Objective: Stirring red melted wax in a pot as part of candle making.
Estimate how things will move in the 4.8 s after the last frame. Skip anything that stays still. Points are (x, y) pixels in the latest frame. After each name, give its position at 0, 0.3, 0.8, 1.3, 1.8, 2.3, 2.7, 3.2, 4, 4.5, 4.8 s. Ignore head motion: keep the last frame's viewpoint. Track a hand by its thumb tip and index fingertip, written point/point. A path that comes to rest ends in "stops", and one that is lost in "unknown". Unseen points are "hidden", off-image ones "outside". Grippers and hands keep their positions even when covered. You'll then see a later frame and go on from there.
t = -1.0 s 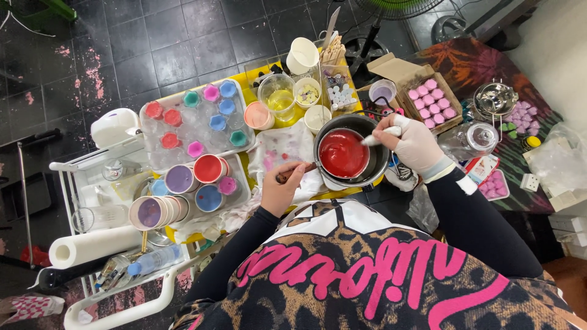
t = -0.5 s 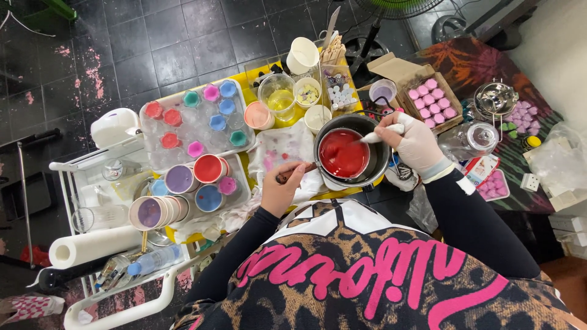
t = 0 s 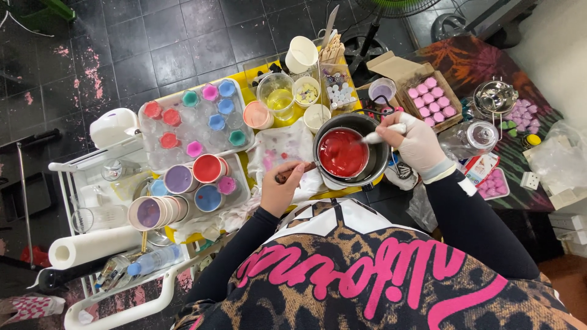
white-handled metal spoon: (371, 138) (370, 137) (371, 145) (372, 149) (371, 143) (369, 151) (373, 140) (374, 142) (376, 150) (351, 139) (340, 125)
right hand: (381, 130)/(381, 130) (381, 130)/(382, 129) (379, 136)/(380, 135) (377, 139)/(377, 137) (378, 134)/(378, 134) (376, 146)/(375, 144) (383, 135)/(383, 134) (383, 137)/(385, 137) (381, 145)/(383, 143) (355, 148)/(356, 140) (342, 135)/(342, 122)

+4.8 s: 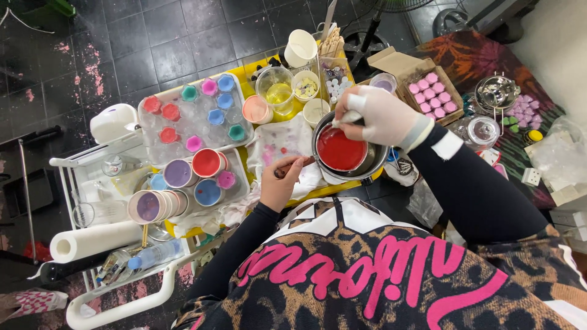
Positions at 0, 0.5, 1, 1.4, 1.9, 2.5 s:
white-handled metal spoon: (340, 121) (357, 119) (364, 113) (364, 115) (377, 135) (374, 147)
right hand: (342, 130)/(342, 118) (356, 125)/(358, 113) (366, 114)/(371, 101) (364, 117)/(367, 108) (373, 135)/(380, 131) (376, 140)/(380, 141)

